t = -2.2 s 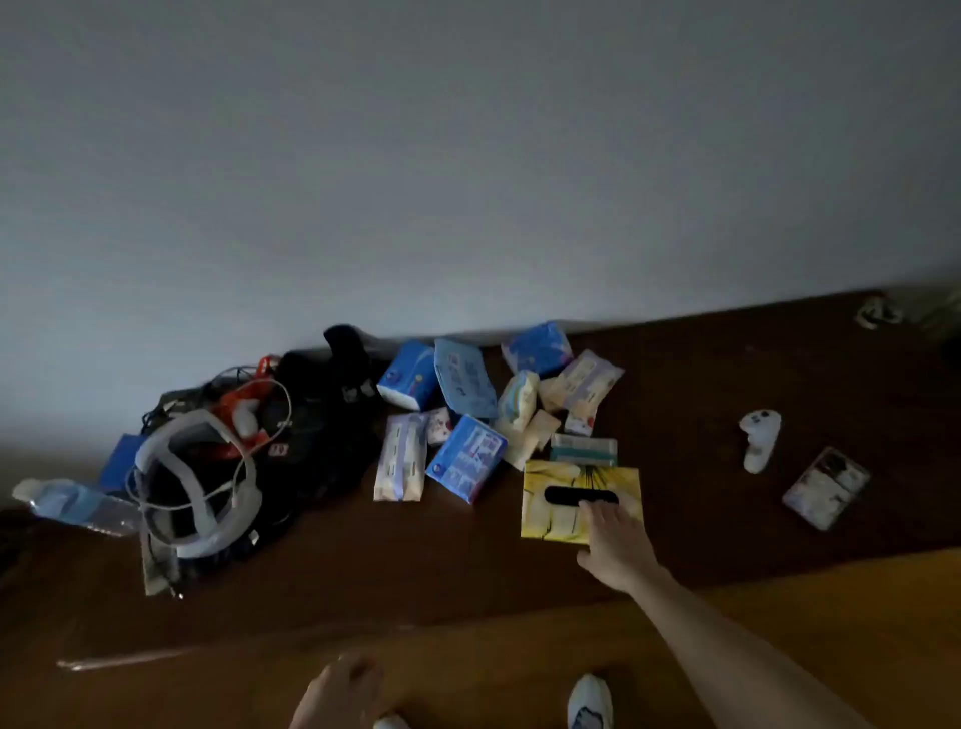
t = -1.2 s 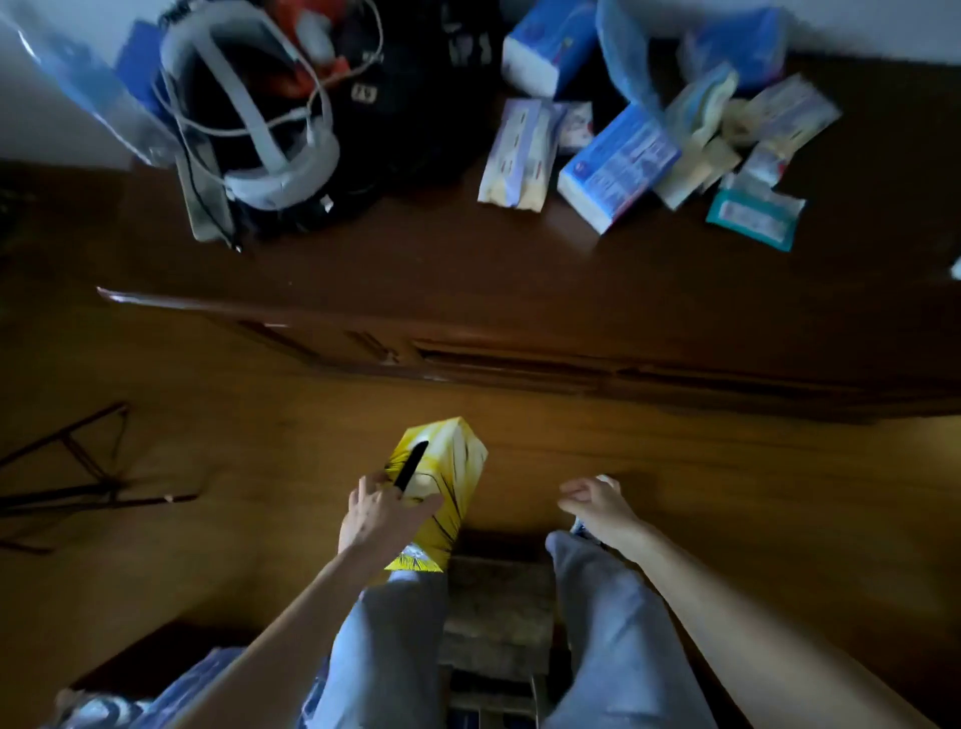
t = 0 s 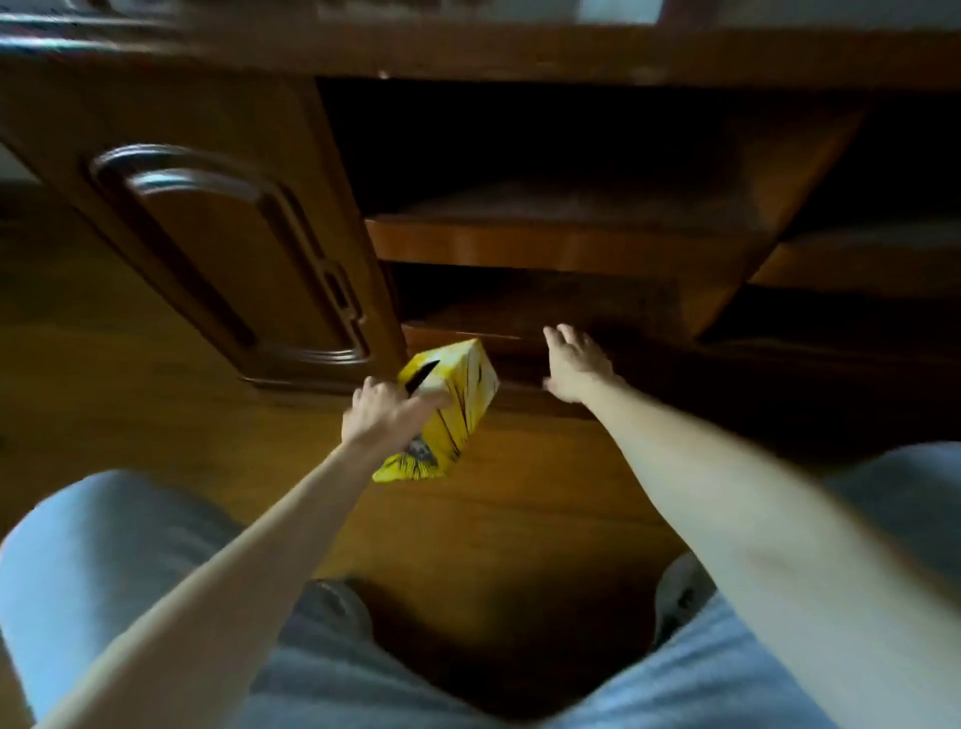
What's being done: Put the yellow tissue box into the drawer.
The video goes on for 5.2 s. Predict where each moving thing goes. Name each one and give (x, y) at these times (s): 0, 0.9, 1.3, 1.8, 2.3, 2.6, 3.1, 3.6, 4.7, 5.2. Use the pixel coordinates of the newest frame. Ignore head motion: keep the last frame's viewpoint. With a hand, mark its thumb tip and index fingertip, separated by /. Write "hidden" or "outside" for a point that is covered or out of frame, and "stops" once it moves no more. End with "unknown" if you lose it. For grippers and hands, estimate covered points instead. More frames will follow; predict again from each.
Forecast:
yellow tissue box: (438, 406) (432, 333) (429, 349) (430, 350) (428, 350) (426, 350) (424, 360) (449, 378) (504, 460) (463, 490)
wooden drawer: (541, 388) (541, 388) (541, 388) (541, 388) (541, 388) (539, 380) (542, 408) (541, 423) (535, 451) (535, 451)
dark wooden sliding shelf board: (544, 310) (538, 330) (539, 377) (536, 328) (546, 316) stops
left hand: (452, 393)/(417, 416) (442, 348)/(412, 362) (444, 349)/(416, 380) (440, 358)/(411, 372) (438, 365)/(405, 370) (436, 365)/(402, 373) (435, 371)/(407, 387) (459, 381)/(429, 389) (501, 499)/(493, 443) (412, 457)/(398, 420)
right hand: (550, 377)/(552, 323) (545, 381)/(559, 341) (535, 455)/(545, 436) (550, 359)/(559, 336) (518, 383)/(514, 395) (557, 348)/(530, 373) (548, 425)/(528, 450) (538, 473)/(556, 490) (541, 424)/(542, 445) (493, 482)/(532, 454)

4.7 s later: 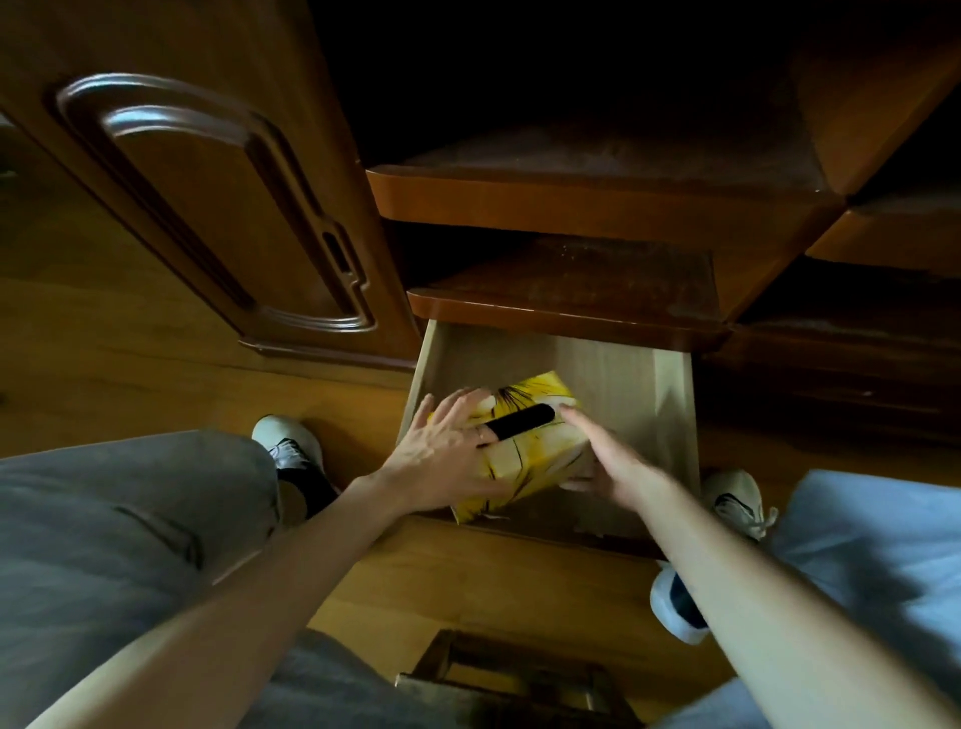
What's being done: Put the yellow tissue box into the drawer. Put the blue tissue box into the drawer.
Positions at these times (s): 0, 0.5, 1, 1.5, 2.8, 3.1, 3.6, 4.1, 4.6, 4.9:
yellow tissue box: (515, 445) (470, 473) (474, 474) (494, 477) stops
left hand: (510, 486)/(503, 425) (416, 436)/(402, 395) (435, 460)/(404, 439) (444, 378)/(396, 314) outside outside outside outside outside outside
right hand: (556, 406)/(556, 428) (502, 464)/(544, 435) (506, 462)/(510, 435) (557, 412)/(573, 369) outside outside outside outside outside outside

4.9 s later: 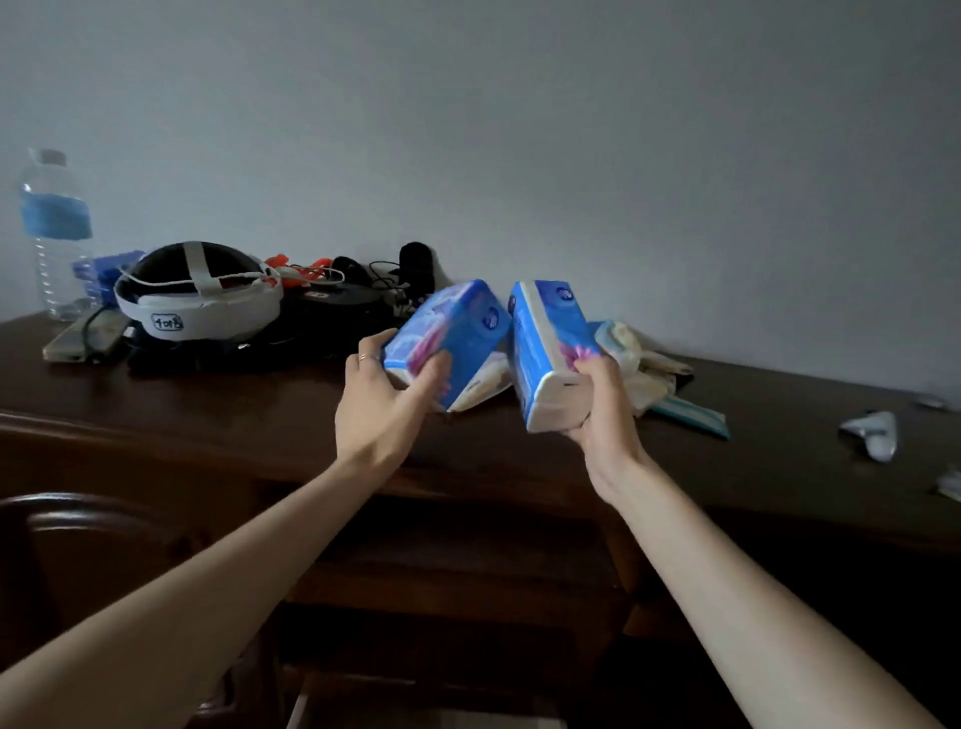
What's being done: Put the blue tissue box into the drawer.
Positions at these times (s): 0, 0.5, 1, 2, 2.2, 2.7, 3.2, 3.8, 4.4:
blue tissue pack: (447, 340) outside outside outside outside outside outside outside outside
blue tissue pack: (551, 353) outside outside outside outside outside outside outside outside
left hand: (444, 358)/(404, 336) outside outside outside outside outside outside outside outside
right hand: (575, 359)/(561, 345) outside outside outside outside outside outside outside outside

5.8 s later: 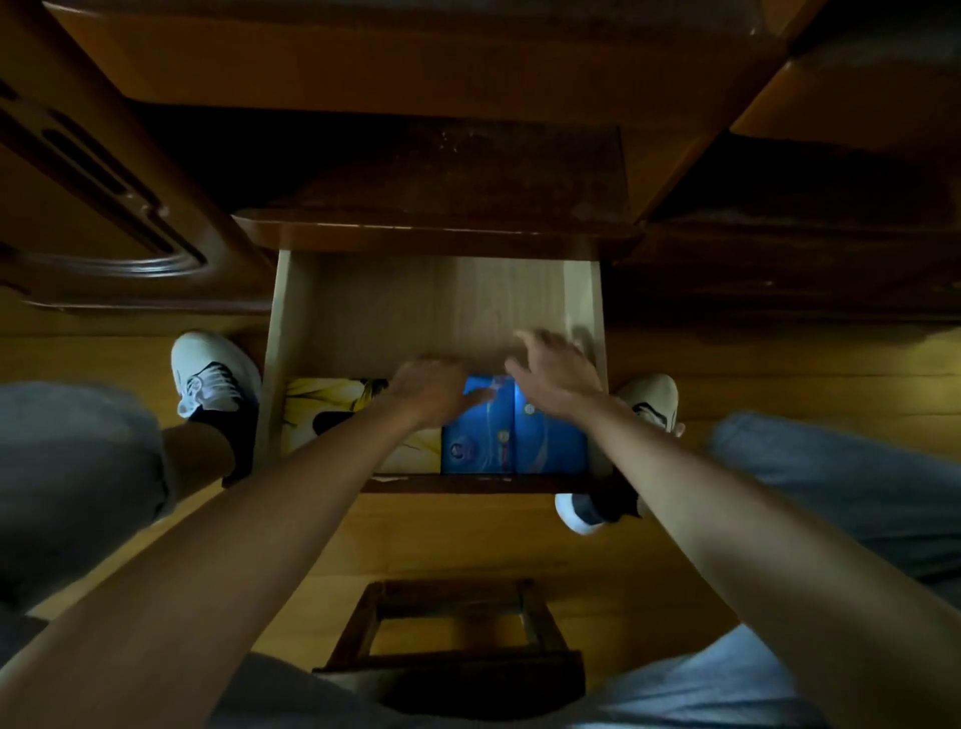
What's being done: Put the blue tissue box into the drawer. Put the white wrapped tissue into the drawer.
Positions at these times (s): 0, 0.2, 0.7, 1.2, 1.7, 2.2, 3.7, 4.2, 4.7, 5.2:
white wrapped tissue pack: hidden hidden hidden outside outside outside outside (519, 357) (517, 325) (504, 333)
cream and purple wet wipe pack: hidden hidden hidden outside outside outside hidden (363, 381) (374, 386) (371, 393)
left hand: (493, 391)/(468, 374) (440, 378)/(430, 349) (434, 401)/(422, 373) (424, 240)/(437, 170) unknown
right hand: (502, 354)/(517, 328) (480, 391)/(500, 379) (452, 402)/(488, 375) (511, 331)/(539, 240) outside unknown

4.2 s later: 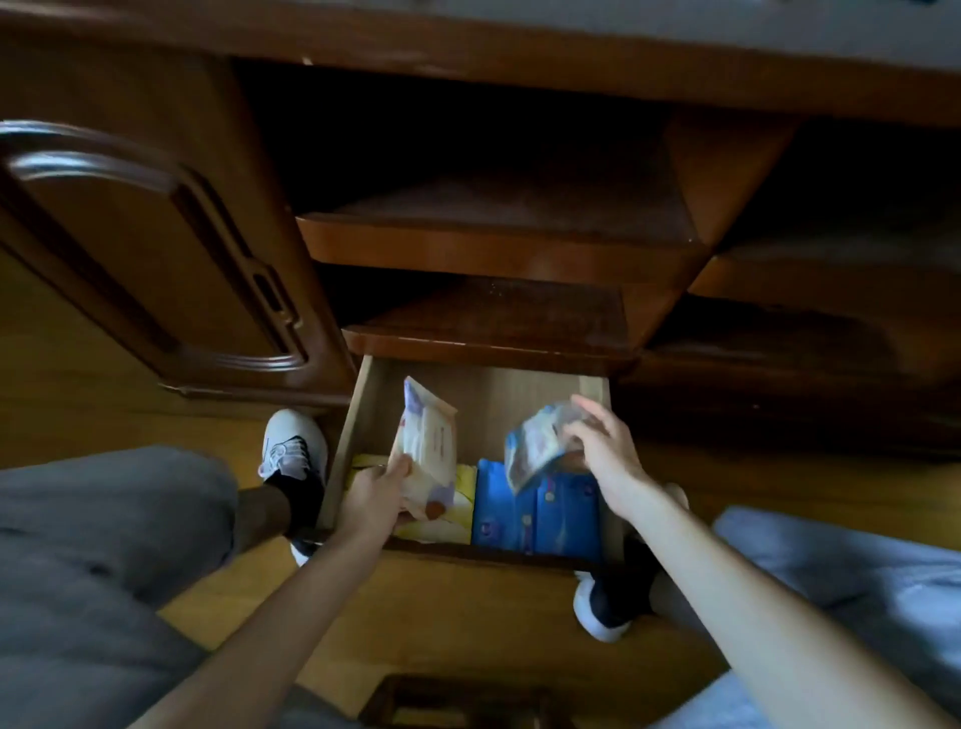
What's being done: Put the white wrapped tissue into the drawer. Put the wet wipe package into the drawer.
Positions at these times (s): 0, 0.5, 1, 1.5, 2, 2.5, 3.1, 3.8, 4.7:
white wrapped tissue pack: (544, 443) (542, 423) (531, 428) stops
cream and purple wet wipe pack: (425, 448) (433, 451) (431, 456) (441, 461) (451, 422) (391, 433) (417, 440) stops
left hand: (406, 453)/(414, 472) (410, 461)/(413, 478) (410, 464)/(415, 479) (418, 471)/(423, 482) (396, 471)/(390, 452) (371, 469)/(371, 455) (395, 516)/(386, 527) outside outside
right hand: (567, 428)/(565, 396) (574, 412)/(587, 380) (527, 440)/(513, 414) (548, 450)/(554, 450) (465, 417)/(469, 396) (430, 441)/(417, 428) (486, 407)/(468, 406) (724, 52)/(681, 41) outside

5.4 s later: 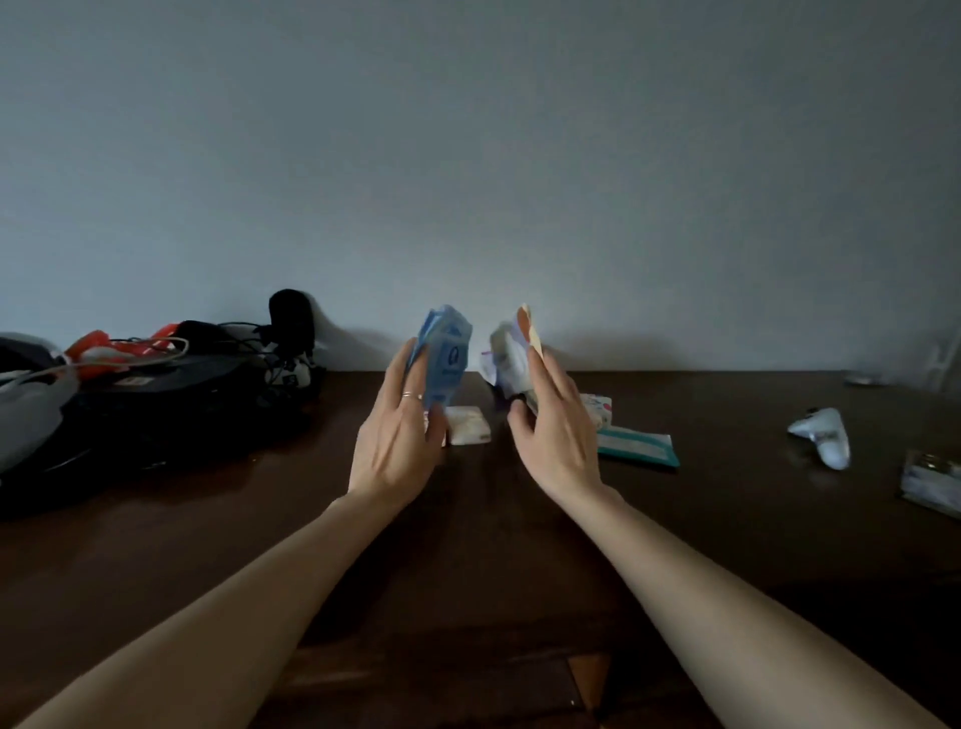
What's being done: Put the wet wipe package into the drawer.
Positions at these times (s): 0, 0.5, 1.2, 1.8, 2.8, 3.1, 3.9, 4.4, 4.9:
cream and purple wet wipe pack: (518, 355) (422, 442) (371, 591) outside outside outside outside outside outside
light blue wet wipe pack: (443, 355) (235, 577) outside outside outside outside outside outside outside
left hand: (435, 405)/(425, 343) (170, 613)/(121, 551) outside outside outside outside outside outside outside
right hand: (515, 400)/(533, 346) (478, 448)/(491, 393) (467, 599)/(488, 547) outside outside outside outside outside outside

